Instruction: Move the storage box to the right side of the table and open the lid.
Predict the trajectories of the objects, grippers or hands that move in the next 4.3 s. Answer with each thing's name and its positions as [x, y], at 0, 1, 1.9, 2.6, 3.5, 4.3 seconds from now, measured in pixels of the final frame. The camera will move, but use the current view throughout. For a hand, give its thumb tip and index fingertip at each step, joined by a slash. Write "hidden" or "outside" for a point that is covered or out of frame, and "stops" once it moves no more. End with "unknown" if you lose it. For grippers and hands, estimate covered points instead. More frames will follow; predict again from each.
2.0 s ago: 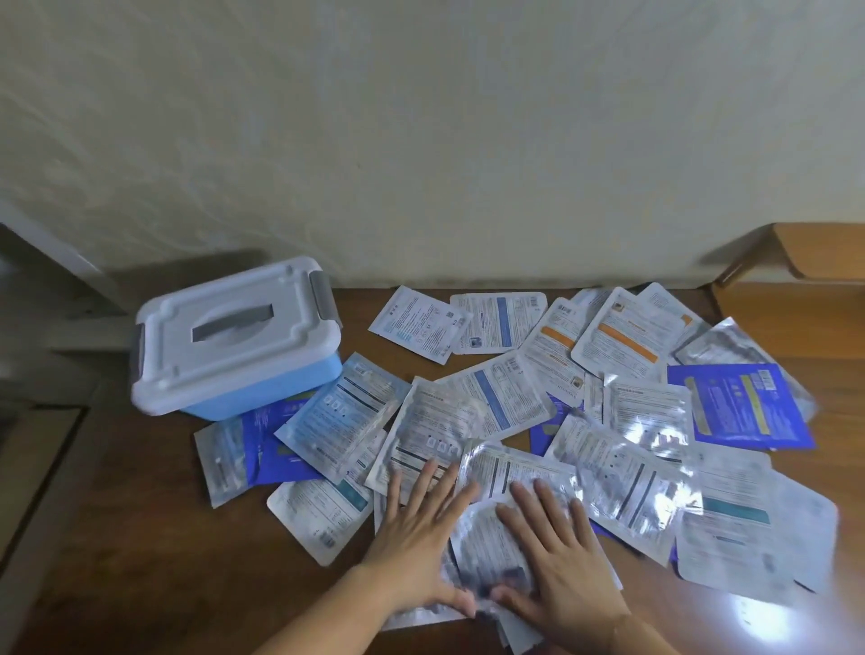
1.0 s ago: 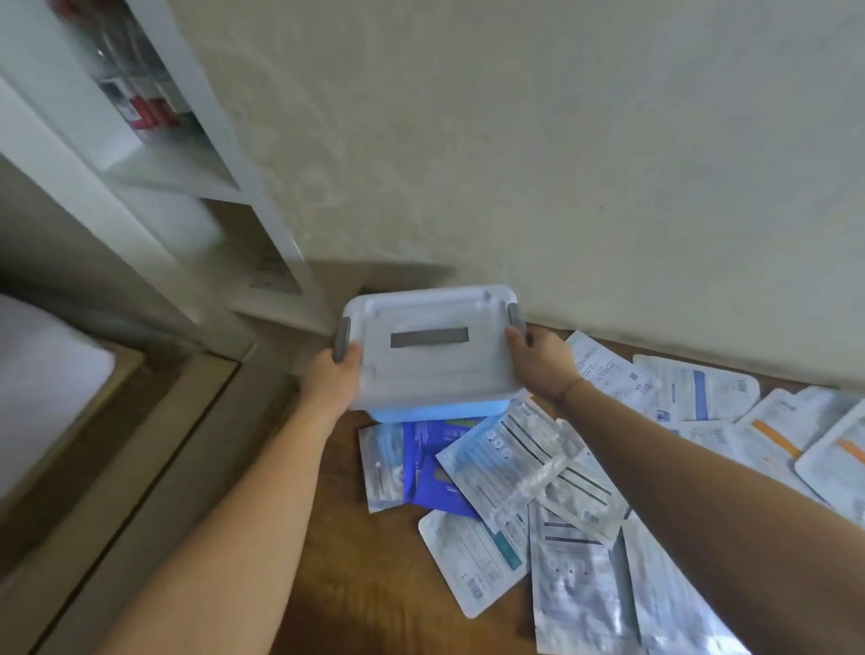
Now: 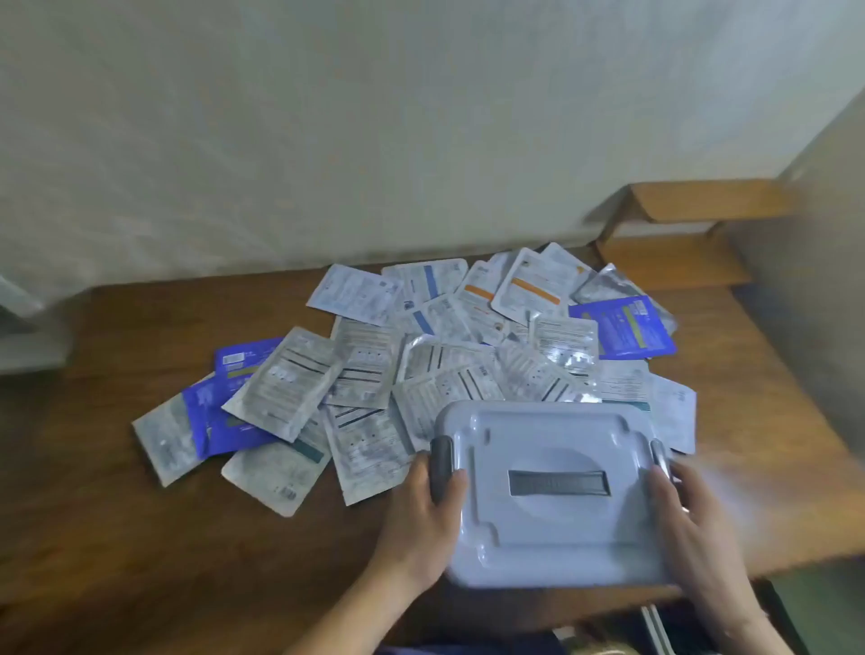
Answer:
blue plastic storage box: [557, 520] [601, 524] [589, 509] [589, 509] [614, 499] outside
white box lid with grey handle: [557, 489] [612, 495] [715, 443] [742, 359] [716, 349] [716, 349]
left hand: [461, 470]/[456, 480] [518, 427]/[528, 452] [629, 388]/[611, 327] [680, 313]/[670, 307] [561, 478]/[528, 463] [822, 495]/[801, 473]
right hand: [642, 465]/[644, 474] [739, 510]/[720, 536] outside [786, 401]/[821, 398] [731, 536]/[751, 515] outside

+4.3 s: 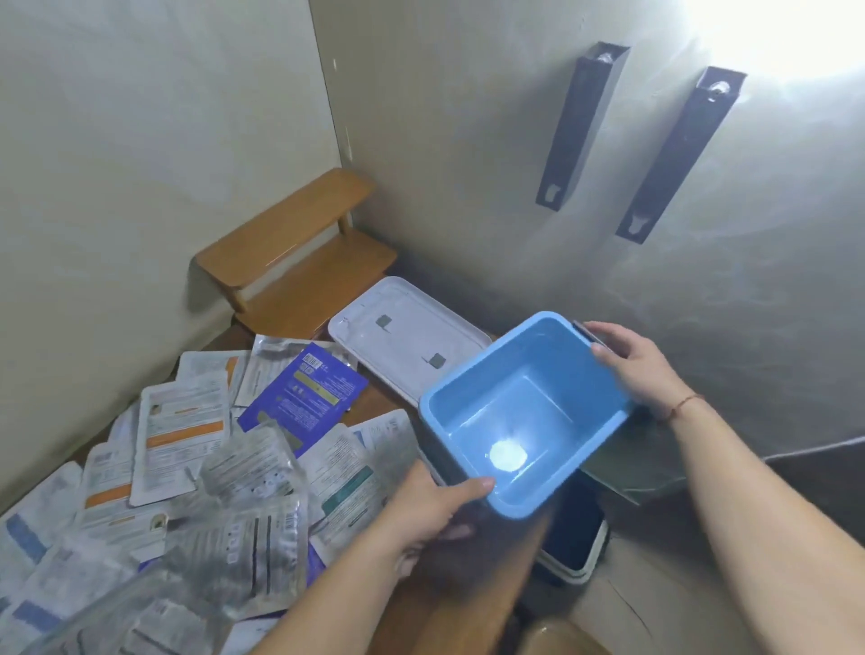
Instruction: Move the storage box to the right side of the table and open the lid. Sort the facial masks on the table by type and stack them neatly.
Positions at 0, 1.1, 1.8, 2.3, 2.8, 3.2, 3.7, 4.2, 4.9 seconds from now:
blue plastic storage box: [530, 412] [548, 384] stops
silver mask packet with bottle print: outside outside outside outside outside outside outside outside [85, 642]
left hand: [496, 486]/[481, 463] outside/[164, 623] outside outside outside outside outside outside outside
right hand: [589, 346]/[580, 326] [279, 591]/[277, 554] outside outside outside outside outside outside outside/[145, 642]

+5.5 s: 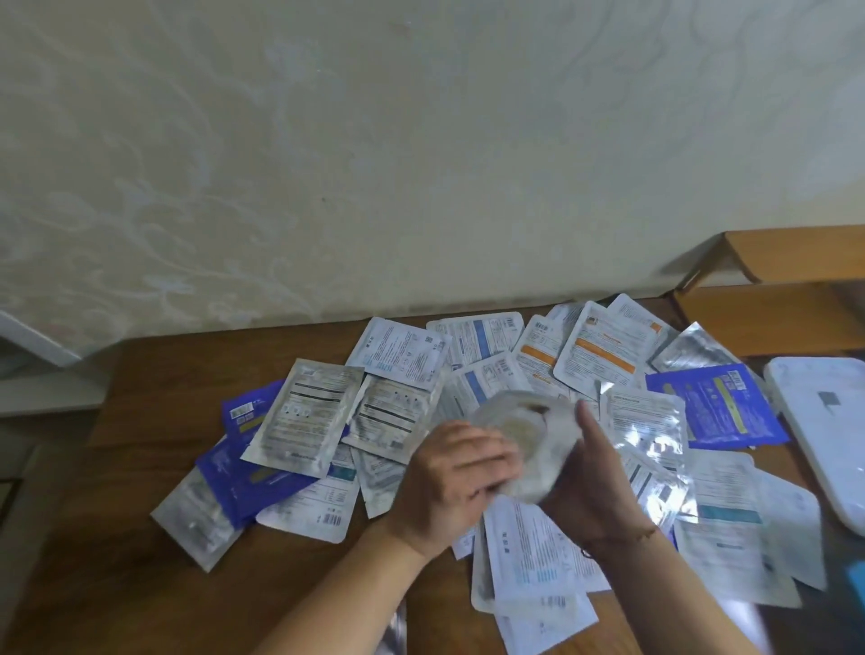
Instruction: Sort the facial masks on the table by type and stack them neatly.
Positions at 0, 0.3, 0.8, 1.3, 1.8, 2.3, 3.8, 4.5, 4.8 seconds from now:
silver mask packet with bottle print: [527, 440] [504, 491] outside outside outside outside outside outside hidden
silver mask packet with bottle print: [304, 416] [304, 416] [304, 416] [304, 416] [304, 416] [304, 416] [327, 461] [363, 650] outside
left hand: [516, 466]/[520, 459] [467, 548]/[465, 489] [309, 575]/[314, 570] [312, 614]/[316, 594] [332, 644]/[332, 582] [302, 557]/[295, 533] [208, 518]/[201, 468] [293, 625]/[295, 598] [309, 653]/[303, 597]
right hand: [569, 404]/[514, 419] [517, 472]/[501, 458] outside outside outside outside/[360, 627] [336, 469]/[330, 477] outside outside/[405, 654]

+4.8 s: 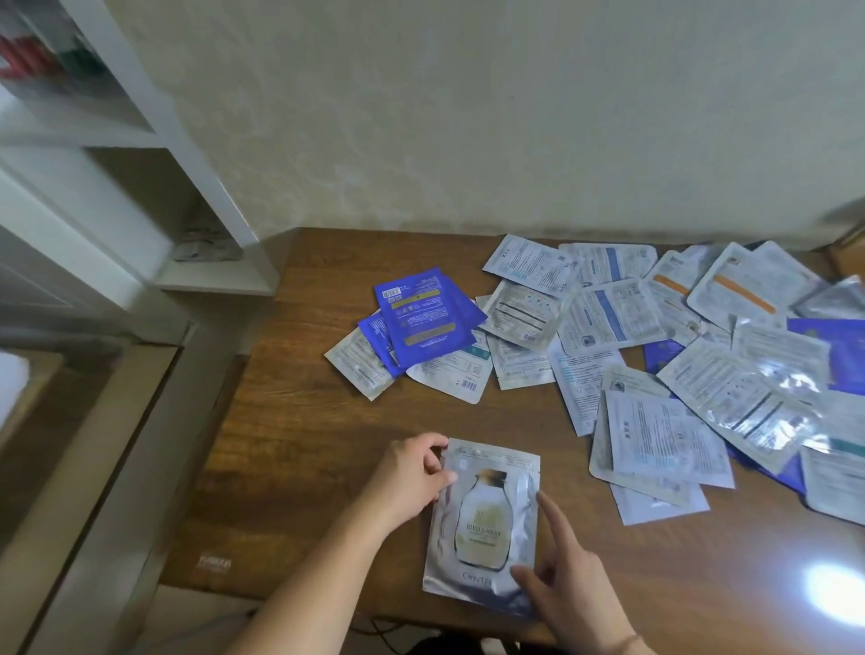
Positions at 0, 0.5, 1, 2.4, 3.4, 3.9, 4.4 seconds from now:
silver mask packet with bottle print: [484, 521] [480, 523] [467, 501] [467, 501] [467, 501] hidden hidden
silver mask packet with bottle print: [522, 315] [522, 315] [522, 315] [536, 463] [490, 511] [498, 543] [502, 524]
left hand: [455, 470]/[447, 434] [454, 484]/[436, 476] [509, 357]/[503, 344] [512, 440]/[499, 406] [459, 513]/[439, 486] [490, 627]/[452, 525] [467, 581]/[450, 535]
right hand: [510, 569]/[537, 486] [497, 573]/[509, 506] [537, 381]/[529, 358] [603, 524]/[597, 546] [544, 518]/[538, 501] [529, 596]/[527, 517] [543, 514]/[535, 501]

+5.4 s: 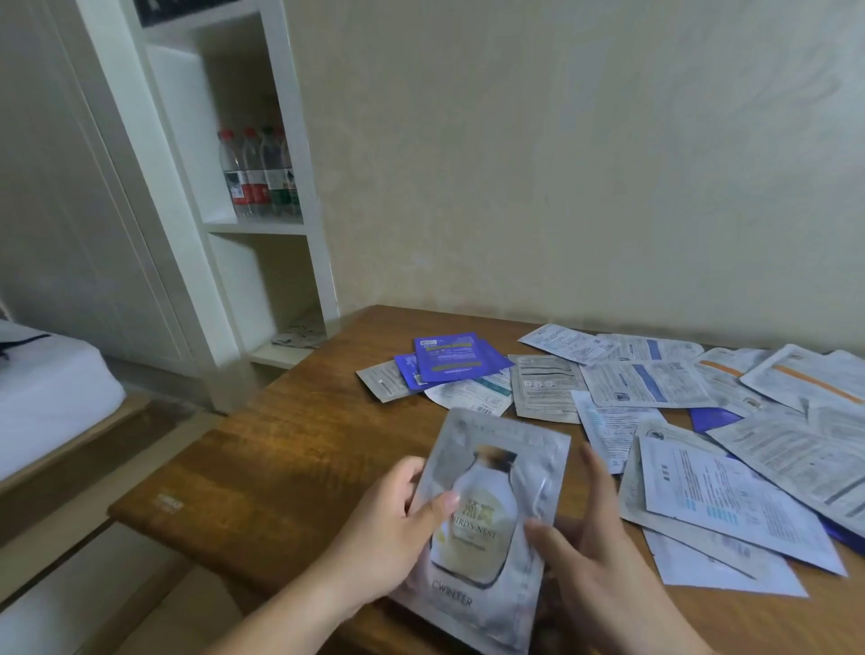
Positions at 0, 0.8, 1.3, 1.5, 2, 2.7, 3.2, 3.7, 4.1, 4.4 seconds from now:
silver mask packet with bottle print: [481, 527] [470, 561] [490, 514] [490, 514] [490, 514] [490, 514] hidden hidden hidden hidden
silver mask packet with bottle print: [547, 388] [547, 388] [550, 374] [552, 373] [563, 362] [478, 563] [478, 572] [490, 504] stops
silver mask packet with bottle print: [384, 380] [384, 380] [384, 380] [384, 380] [384, 380] [384, 380] [384, 380] [381, 379] [381, 384] [369, 420]
left hand: [461, 488]/[457, 473] [467, 510]/[461, 481] [505, 409]/[508, 388] [506, 412]/[517, 372] [516, 386]/[513, 343] [435, 654]/[442, 558] outside/[435, 557] [403, 412]/[396, 379] [381, 401]/[376, 412] [362, 444]/[361, 449]
right hand: [521, 523]/[558, 437] [471, 592]/[486, 528] [540, 404]/[539, 402] [543, 406]/[544, 410] [579, 277]/[573, 282] [485, 455]/[482, 458] [469, 492]/[468, 471] [435, 414]/[435, 401] [415, 417]/[414, 391] [394, 455]/[381, 455]

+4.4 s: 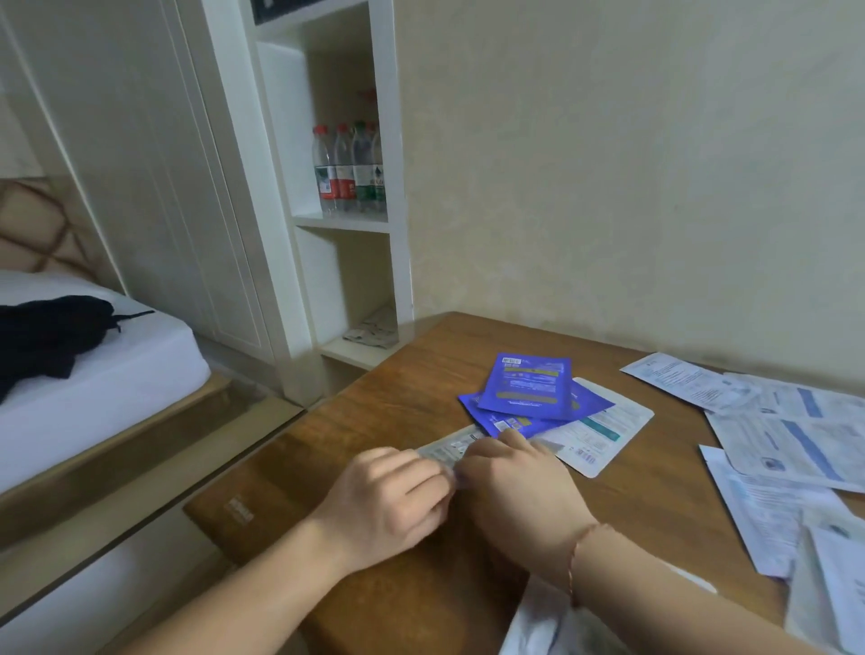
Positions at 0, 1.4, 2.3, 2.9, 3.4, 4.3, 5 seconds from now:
silver mask packet with bottle print: [453, 452] outside [578, 636] [569, 585] stops
silver mask packet with black stripes: outside outside outside outside outside [824, 445] [824, 445]
white mask packet with blue text: outside outside outside outside [746, 473] [712, 463] [712, 463]
left hand: [447, 484]/[444, 488] outside outside/[557, 621] outside outside/[846, 471] outside outside
right hand: [483, 503]/[466, 497] [659, 581]/[659, 543] outside/[649, 536] outside outside outside outside

